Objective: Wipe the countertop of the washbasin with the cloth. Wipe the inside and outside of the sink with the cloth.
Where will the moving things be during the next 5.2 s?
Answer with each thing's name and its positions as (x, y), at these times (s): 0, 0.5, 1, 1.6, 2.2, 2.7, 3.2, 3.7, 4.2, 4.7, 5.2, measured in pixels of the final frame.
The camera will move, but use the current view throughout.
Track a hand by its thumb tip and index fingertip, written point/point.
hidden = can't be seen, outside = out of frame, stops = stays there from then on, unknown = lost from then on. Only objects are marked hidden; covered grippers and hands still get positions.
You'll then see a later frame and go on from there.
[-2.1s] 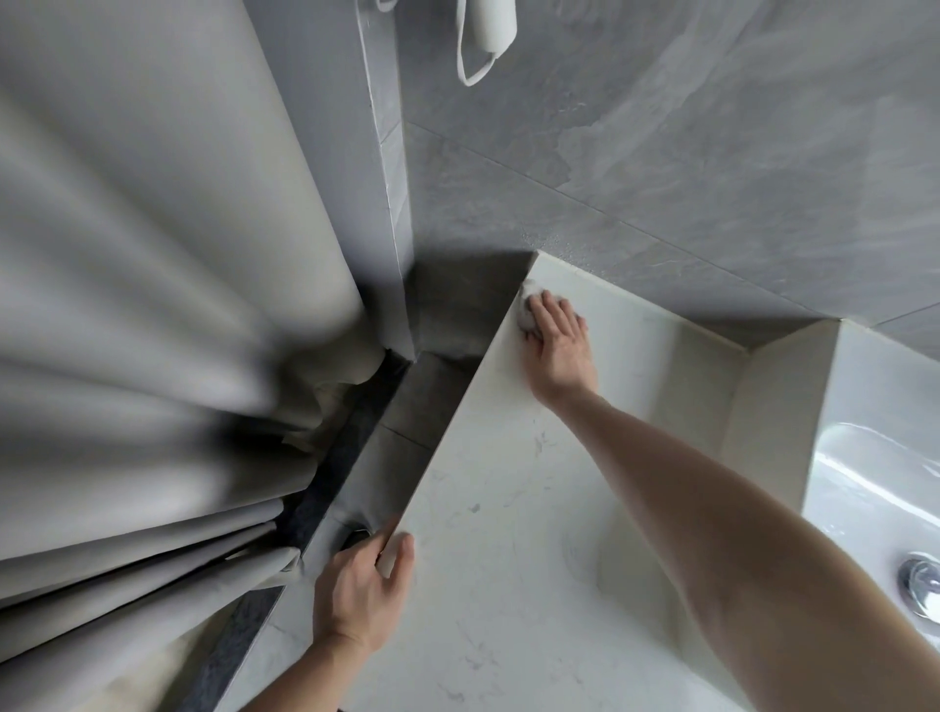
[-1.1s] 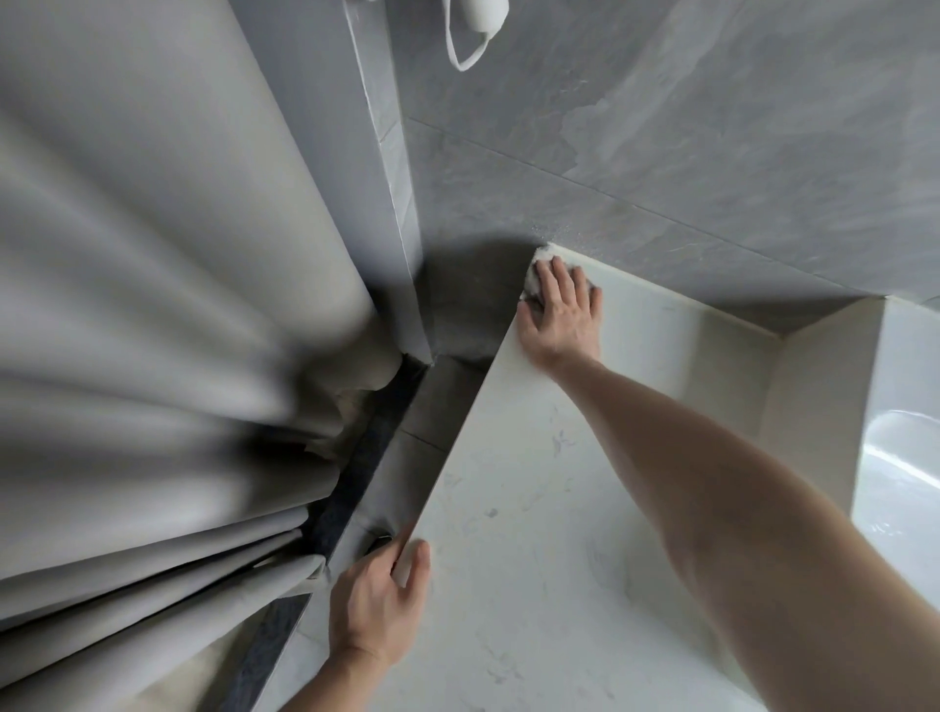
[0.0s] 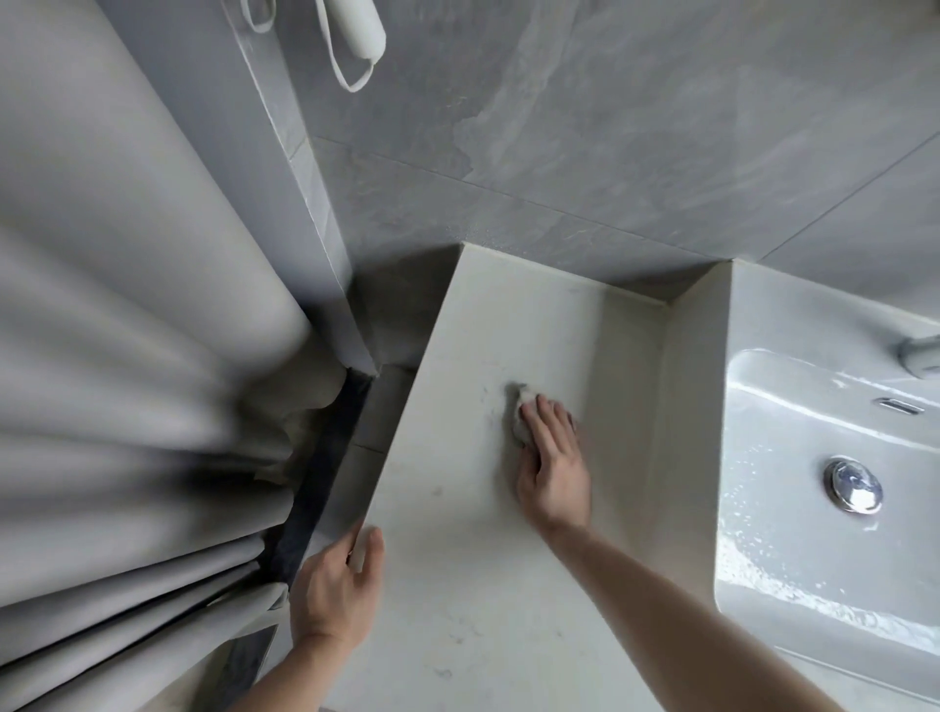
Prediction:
small gray cloth: (524, 411) (489, 481) (524, 491) (645, 360) (712, 364) (743, 299) (722, 417) (699, 434) (697, 593) (759, 667) (803, 673)
left hand: (372, 532)/(370, 545) (375, 530)/(364, 522) (524, 534)/(536, 483) (640, 361)/(633, 379) (701, 392)/(710, 403) (735, 319)/(722, 301) (707, 435)/(725, 466) (691, 468)/(712, 473) (686, 582)/(691, 624) (742, 687)/(760, 700) (733, 536)/(692, 482)
right hand: (534, 448)/(530, 406) (502, 524)/(504, 467) (671, 608)/(660, 554) (813, 629)/(774, 609) (848, 648)/(774, 576) (812, 631)/(773, 580) (814, 634)/(771, 585) (821, 647)/(776, 629) (823, 649)/(785, 611) (728, 699)/(707, 653) (813, 701)/(830, 672)

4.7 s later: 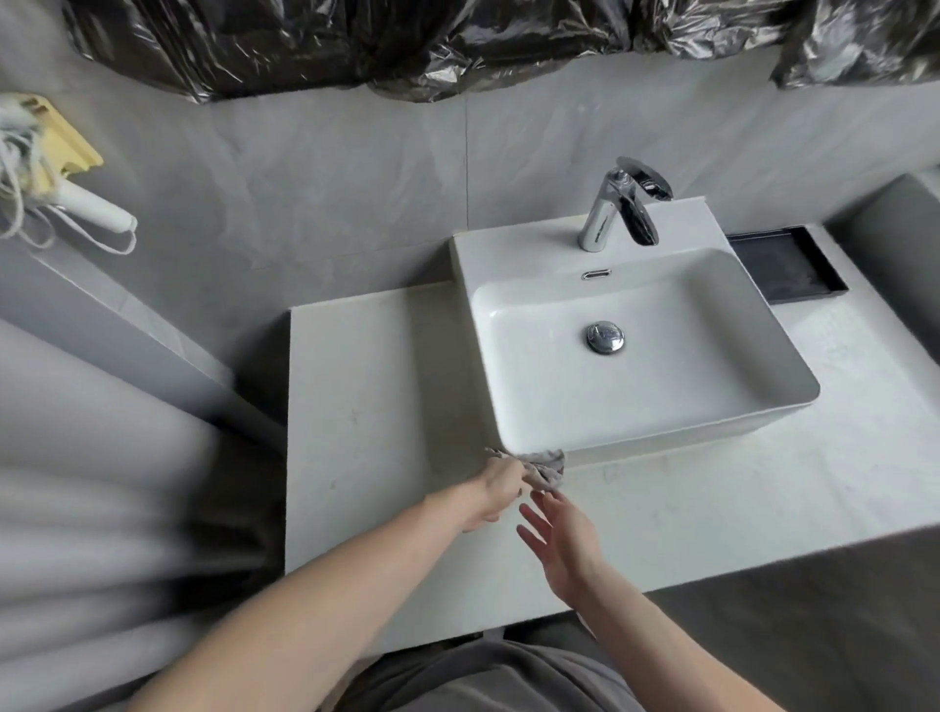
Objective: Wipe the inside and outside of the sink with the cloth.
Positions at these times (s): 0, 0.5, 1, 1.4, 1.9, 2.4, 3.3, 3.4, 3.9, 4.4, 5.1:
small gray cloth: (539, 468) (579, 461) (579, 464) (602, 458) (756, 431) (594, 461) (797, 412) (813, 388) (755, 297) (714, 217) (736, 287)
left hand: (529, 484)/(552, 488) (493, 401)/(477, 385) (494, 405)/(480, 376) (491, 405)/(478, 377) (484, 408)/(468, 377) (489, 407)/(472, 380) (492, 409)/(463, 370) (496, 411)/(464, 375) (521, 428)/(476, 387) (514, 439)/(476, 391) (517, 441)/(478, 391)
right hand: (544, 502)/(535, 485) (594, 474)/(589, 450) (599, 475)/(597, 457) (637, 440)/(618, 440) (798, 398)/(762, 397) (605, 418)/(592, 439) (784, 401)/(790, 381) (795, 394)/(792, 367) (747, 316)/(735, 288) (716, 219)/(691, 216) (739, 293)/(718, 279)

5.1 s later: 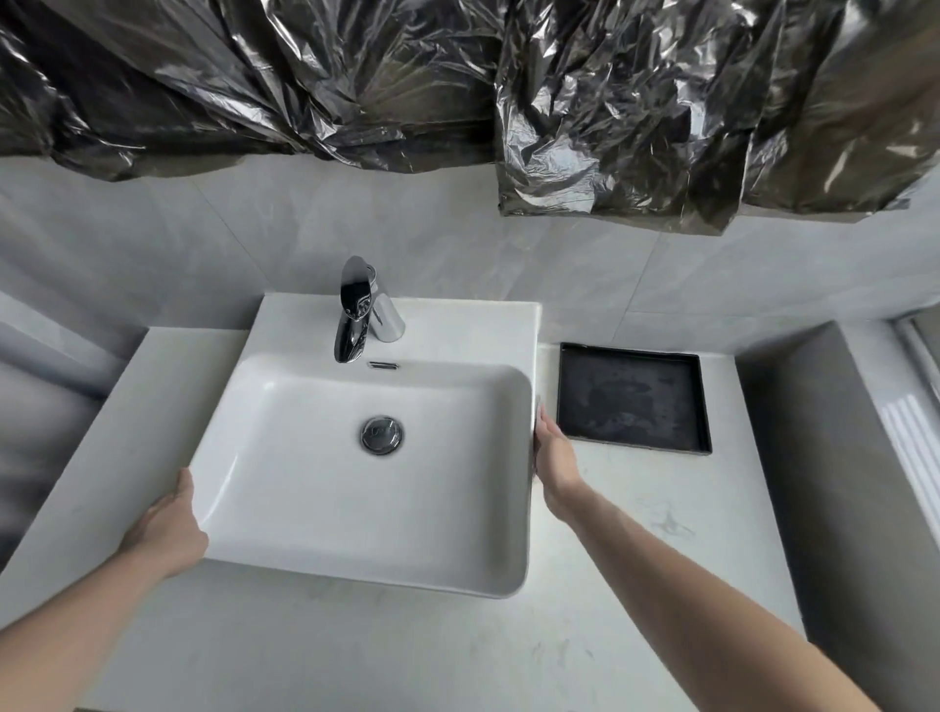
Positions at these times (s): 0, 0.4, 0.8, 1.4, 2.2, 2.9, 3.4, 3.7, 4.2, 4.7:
small gray cloth: (539, 417) (538, 434) (532, 533) (540, 365) (510, 321) (444, 345) (375, 358) (344, 340) (290, 321) (275, 330)
left hand: (182, 530)/(176, 464) (184, 540)/(177, 472) (188, 540)/(178, 473) (190, 541)/(183, 470) (188, 542)/(180, 466) (191, 476)/(194, 440) (186, 463)/(198, 440) (188, 462)/(199, 439) (188, 462)/(203, 446) (194, 464)/(205, 445)
right hand: (535, 425)/(527, 401) (534, 438)/(527, 411) (528, 529)/(525, 497) (540, 361)/(524, 348) (483, 347)/(489, 308) (424, 387)/(412, 334) (358, 393)/(375, 344) (326, 374)/(337, 328) (262, 343)/(268, 315) (250, 360)/(262, 327)

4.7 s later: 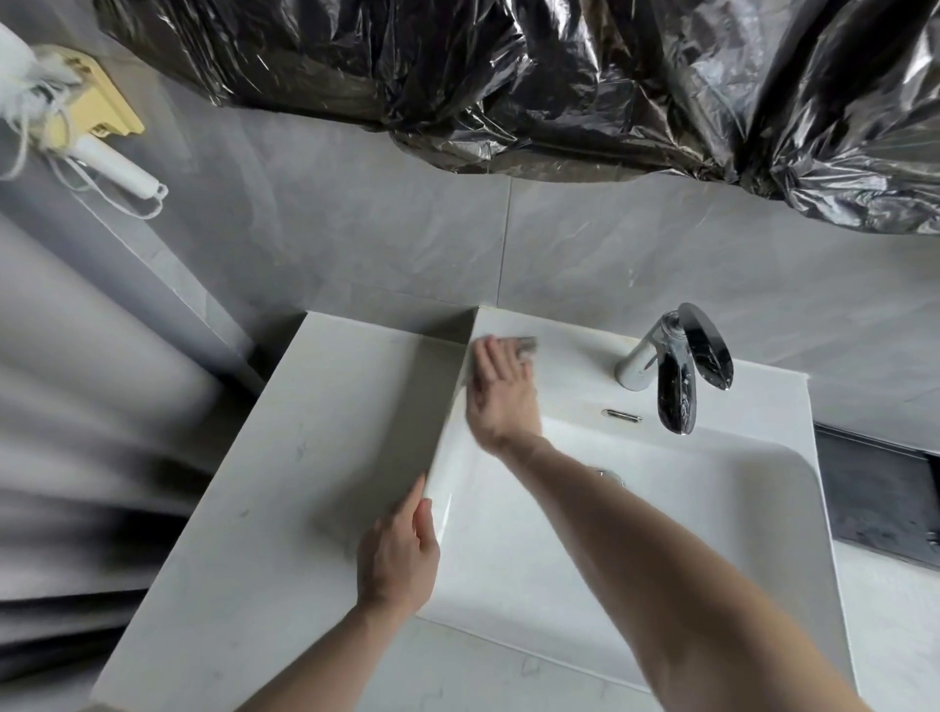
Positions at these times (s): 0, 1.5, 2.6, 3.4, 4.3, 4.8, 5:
small gray cloth: (505, 354) (514, 430) (496, 561) (656, 666) (707, 547) (777, 524) (803, 585)
left hand: (421, 501)/(420, 476) (421, 500)/(421, 477) (422, 501)/(422, 474) (422, 502)/(422, 474) (425, 525)/(404, 492) (427, 537)/(401, 502) (428, 535)/(400, 499)
right hand: (477, 385)/(483, 346) (519, 471)/(486, 420) (501, 601)/(470, 557) (676, 685)/(636, 657) (722, 578)/(702, 523) (768, 577)/(750, 506) (800, 639)/(781, 604)

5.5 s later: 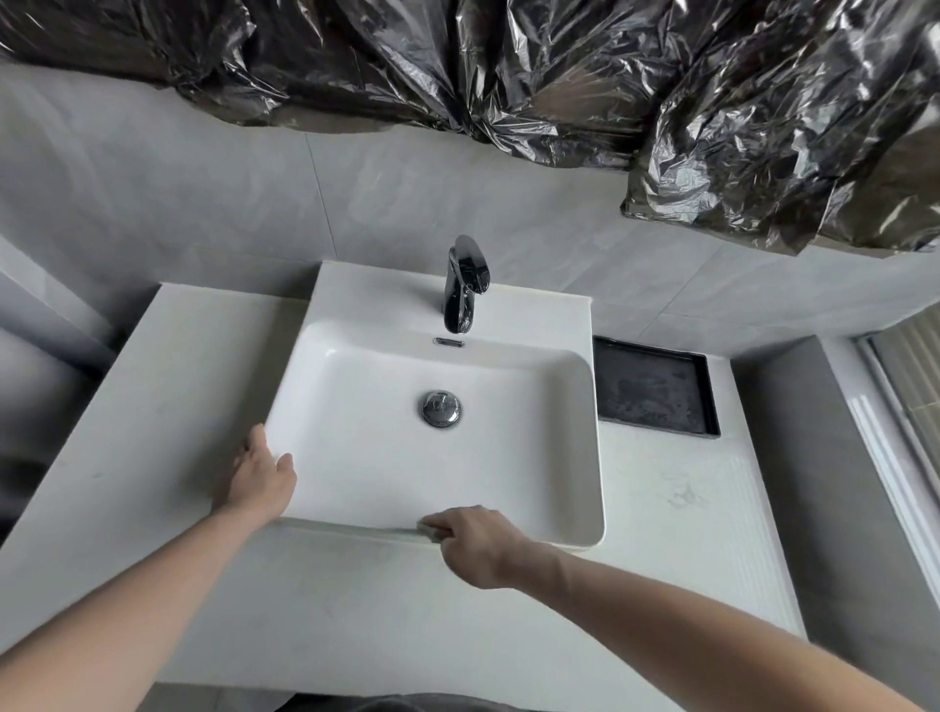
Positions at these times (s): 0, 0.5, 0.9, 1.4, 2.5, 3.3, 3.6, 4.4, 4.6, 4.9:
small gray cloth: (435, 530) (552, 462) (490, 376) (545, 403) (396, 354) (343, 508) (515, 525) (528, 534) (571, 536) (596, 504)
left hand: (279, 460)/(263, 451) (283, 462)/(263, 448) (286, 463)/(261, 441) (287, 463)/(256, 434) (261, 471)/(286, 448) (253, 474)/(267, 463) (253, 487)/(267, 467) (260, 502)/(257, 493) stops
right hand: (465, 543)/(445, 552) (551, 468)/(545, 465) (492, 400)/(476, 388) (537, 424)/(528, 388) (405, 353)/(393, 348) (359, 516)/(333, 514) (531, 528)/(503, 532) (534, 533)/(517, 528) (564, 542)/(546, 536) (626, 542)/(573, 514)

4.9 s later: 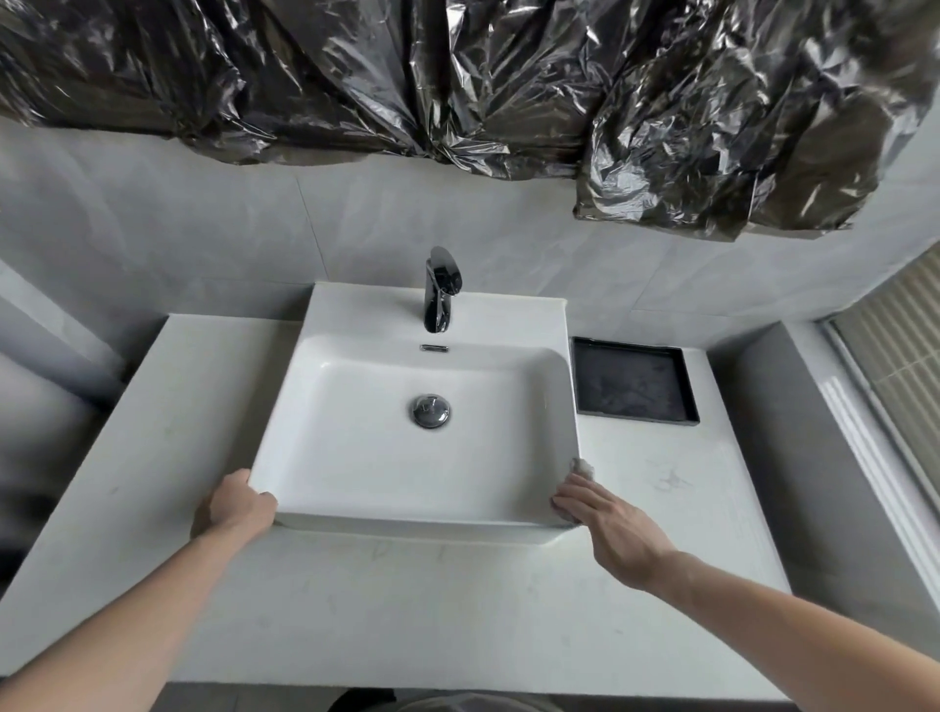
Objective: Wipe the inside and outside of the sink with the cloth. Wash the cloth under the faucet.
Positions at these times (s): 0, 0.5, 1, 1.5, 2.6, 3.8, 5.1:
small gray cloth: (576, 484) (566, 395) (556, 334) (571, 343) (520, 325) (410, 415) (386, 404)
left hand: (261, 501)/(259, 491) (256, 499)/(256, 489) (252, 500)/(255, 497) (255, 499)/(261, 495) (256, 499)/(261, 498) (403, 411)/(407, 396) (401, 349)/(391, 357)
right hand: (605, 518)/(556, 496) (584, 424)/(553, 400) (562, 348)/(557, 319) (570, 344)/(565, 351) (516, 355)/(502, 316) (421, 390)/(407, 417) (452, 279)/(443, 285)

